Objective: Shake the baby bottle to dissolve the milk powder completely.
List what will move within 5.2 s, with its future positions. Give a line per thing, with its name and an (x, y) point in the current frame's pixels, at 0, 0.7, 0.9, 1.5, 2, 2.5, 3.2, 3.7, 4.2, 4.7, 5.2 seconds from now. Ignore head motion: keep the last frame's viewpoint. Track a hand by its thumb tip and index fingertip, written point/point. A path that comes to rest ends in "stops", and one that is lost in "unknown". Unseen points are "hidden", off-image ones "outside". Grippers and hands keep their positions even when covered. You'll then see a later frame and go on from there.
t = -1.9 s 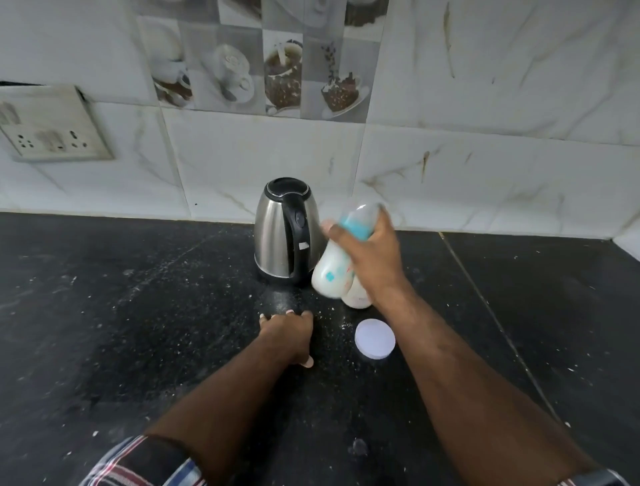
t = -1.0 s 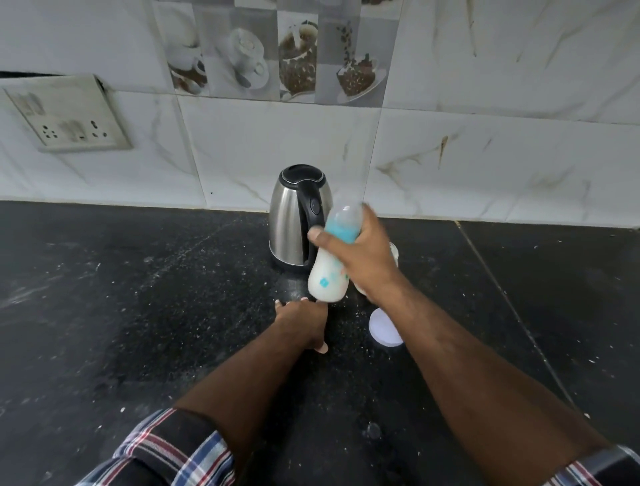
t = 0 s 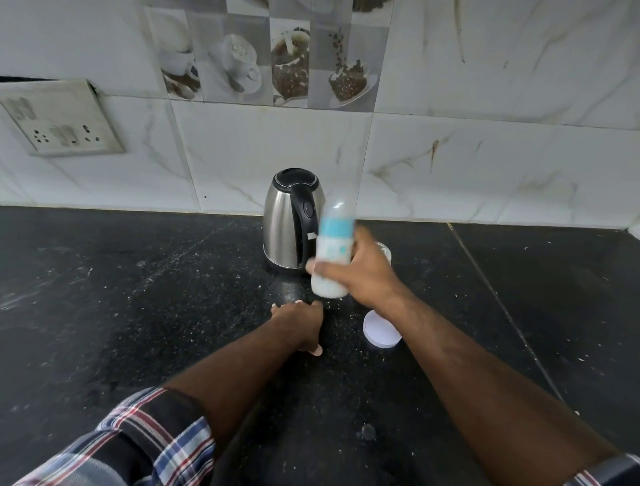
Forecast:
baby bottle with blue collar: (334, 248) (346, 222) (327, 258) (336, 244) (326, 262) (327, 262) (362, 220) (357, 227) (357, 228) (346, 245) (336, 259)
right hand: (307, 262)/(335, 232) (311, 239)/(345, 212) (301, 281)/(325, 241) (304, 261)/(329, 233) (301, 281)/(319, 250) (301, 277)/(322, 244) (324, 244)/(346, 228) (323, 249)/(346, 229) (327, 245)/(351, 227) (317, 255)/(341, 232) (313, 266)/(334, 241)

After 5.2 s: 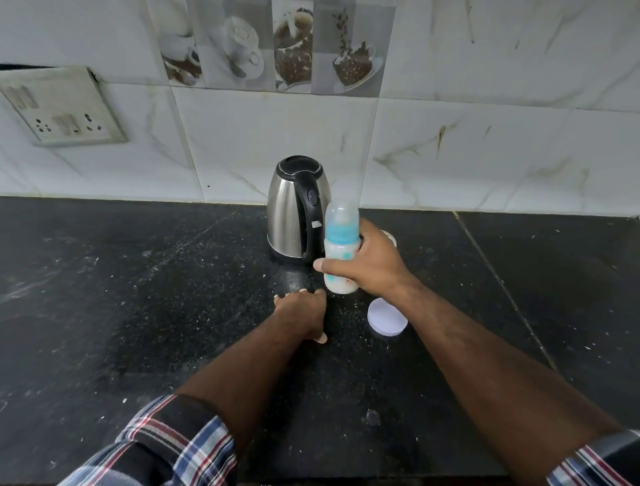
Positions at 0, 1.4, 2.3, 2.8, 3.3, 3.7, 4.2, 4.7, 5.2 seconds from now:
baby bottle with blue collar: (341, 248) (355, 227) (359, 220) (367, 216) (372, 213) (343, 248) (346, 242) (353, 229) (352, 229)
right hand: (317, 254)/(339, 229) (327, 234)/(351, 216) (329, 225)/(356, 208) (332, 228)/(355, 216) (335, 227)/(358, 217) (317, 253)/(339, 233) (320, 245)/(340, 225) (324, 233)/(347, 219) (320, 233)/(343, 219)

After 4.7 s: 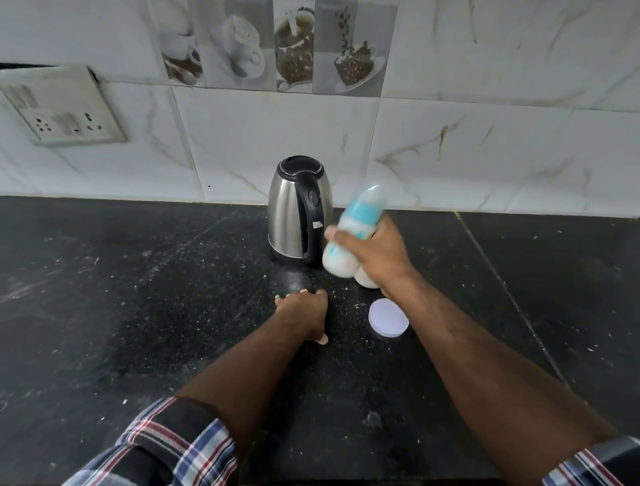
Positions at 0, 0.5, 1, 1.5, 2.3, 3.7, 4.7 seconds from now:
baby bottle with blue collar: (354, 230) (354, 230) (332, 260) (342, 239) (331, 253) (334, 255) (351, 237)
right hand: (325, 234)/(348, 220) (322, 234)/(344, 220) (304, 256)/(327, 245) (317, 245)/(334, 230) (305, 258)/(327, 233) (311, 263)/(329, 236) (326, 238)/(348, 224)

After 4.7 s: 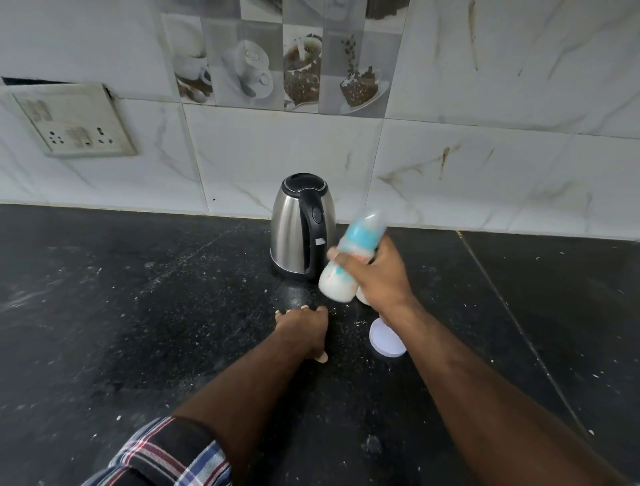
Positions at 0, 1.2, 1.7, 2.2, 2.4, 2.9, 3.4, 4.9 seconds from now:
baby bottle with blue collar: (353, 256) (348, 257) (343, 267) (342, 275) (356, 252) (361, 255) (366, 249) (343, 275)
right hand: (328, 255)/(350, 242) (326, 261)/(347, 243) (320, 269)/(341, 248) (320, 274)/(340, 255) (333, 249)/(354, 237) (334, 251)/(358, 242) (340, 247)/(364, 237) (318, 279)/(343, 254)

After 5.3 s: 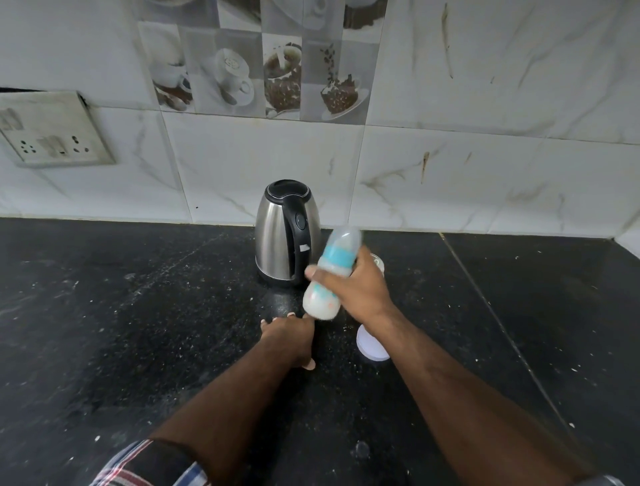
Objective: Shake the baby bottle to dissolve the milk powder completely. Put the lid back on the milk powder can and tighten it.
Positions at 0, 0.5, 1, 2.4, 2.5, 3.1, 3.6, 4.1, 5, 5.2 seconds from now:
baby bottle with blue collar: (333, 273) (337, 268) (335, 295) (315, 323) stops
glass jar of milk powder: (374, 269) (374, 269) (374, 269) (374, 269) (374, 269) (374, 269) (376, 283) (378, 277) (405, 295) (402, 295)
round lavender lid: (374, 343) (374, 343) (374, 343) (375, 340) (375, 339) (396, 316) (419, 288) (422, 271) (405, 272) (403, 273)
left hand: (309, 367)/(304, 320) (309, 366)/(303, 319) (309, 366)/(304, 324) (331, 349)/(304, 321) (328, 351)/(296, 330) (368, 357)/(358, 324) (388, 311)/(333, 279) (396, 292)/(350, 268) (420, 311)/(373, 275) (416, 311)/(370, 274)
right hand: (307, 272)/(334, 253) (312, 269)/(338, 249) (312, 297)/(334, 270) (359, 351)/(375, 314) (356, 353)/(374, 313) (383, 333)/(386, 292) (405, 297)/(418, 270) (411, 285)/(419, 250) (413, 293)/(380, 252) (410, 294)/(379, 254)

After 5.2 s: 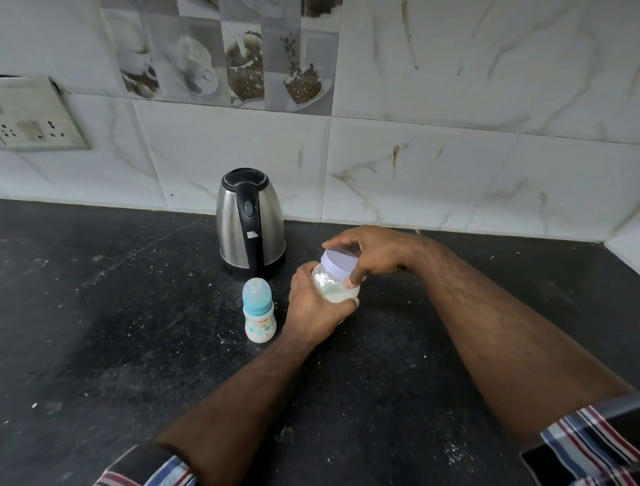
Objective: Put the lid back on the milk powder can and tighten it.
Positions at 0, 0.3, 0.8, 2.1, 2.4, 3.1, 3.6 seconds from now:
glass jar of milk powder: (335, 284) (334, 282) (333, 281) (336, 285) (335, 286) (325, 280) (322, 280)
round lavender lid: (341, 263) (339, 262) (340, 263) (334, 253) (333, 255) (324, 251) (320, 252)
left hand: (356, 301)/(317, 264) (354, 298)/(314, 261) (353, 298)/(315, 260) (362, 296)/(324, 260) (360, 296)/(317, 262) (334, 302)/(314, 262) (323, 304)/(315, 264)
right hand: (348, 284)/(324, 243) (317, 263)/(332, 255) (324, 246)/(349, 254) (318, 249)/(332, 254) (310, 257)/(332, 244) (308, 262)/(325, 235) (302, 263)/(321, 239)

